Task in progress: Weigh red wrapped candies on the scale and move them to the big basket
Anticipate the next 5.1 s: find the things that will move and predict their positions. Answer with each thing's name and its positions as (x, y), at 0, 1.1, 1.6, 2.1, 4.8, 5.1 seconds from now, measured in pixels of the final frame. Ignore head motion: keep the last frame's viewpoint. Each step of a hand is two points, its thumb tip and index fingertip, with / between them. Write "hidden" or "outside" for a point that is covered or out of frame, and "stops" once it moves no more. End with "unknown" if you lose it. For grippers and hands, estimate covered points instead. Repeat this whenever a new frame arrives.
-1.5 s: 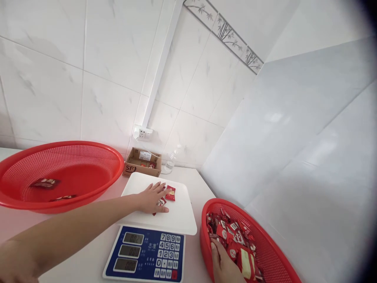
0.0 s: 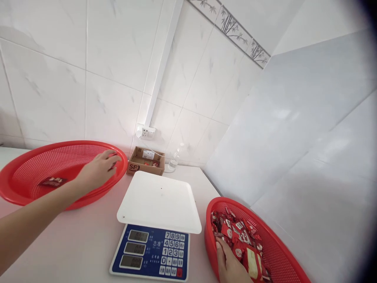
bunch of flat red candies: hidden hidden hidden (209, 205) (151, 200) (151, 200)
cream and red candy packet: (253, 263) (253, 263) (253, 263) (253, 263) (246, 249) (225, 218)

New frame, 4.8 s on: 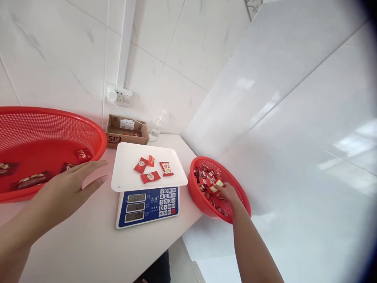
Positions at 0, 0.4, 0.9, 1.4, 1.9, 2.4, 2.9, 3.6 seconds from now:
cream and red candy packet: (216, 186) (206, 171) (164, 162) stops
red and white candy: (167, 168) (167, 168) (167, 168) (167, 168) (167, 168) (167, 168) (163, 171) (179, 169)
right hand: (214, 184)/(218, 184) (209, 162)/(209, 166) (175, 159)/(176, 153) (201, 186)/(200, 184) (201, 187)/(200, 186) (199, 185)/(198, 183) (162, 170)/(159, 163) (181, 174)/(181, 166)

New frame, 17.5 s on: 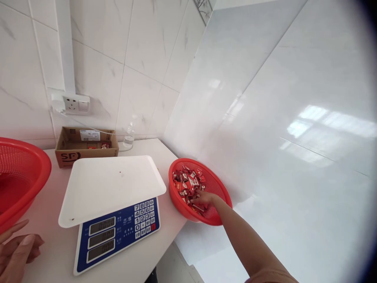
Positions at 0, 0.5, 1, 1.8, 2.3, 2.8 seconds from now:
bunch of small red candies: hidden (204, 195) (159, 178) (125, 173) (111, 177) (111, 177)
right hand: (192, 202)/(193, 193) (201, 196)/(202, 192) (156, 179)/(157, 172) (129, 169)/(133, 161) (127, 164)/(131, 155) (124, 185)/(120, 175)

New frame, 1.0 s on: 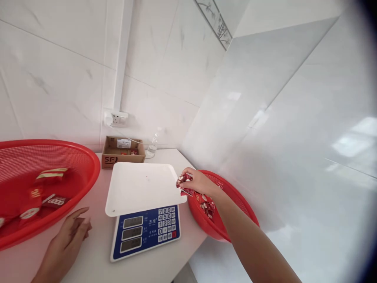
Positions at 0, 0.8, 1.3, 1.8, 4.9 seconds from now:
bunch of small red candies: (185, 184) (155, 177) (146, 179) stops
right hand: (180, 185)/(181, 179) (157, 174)/(159, 167) (155, 169)/(158, 161) (152, 188)/(148, 179) (214, 185)/(213, 186)

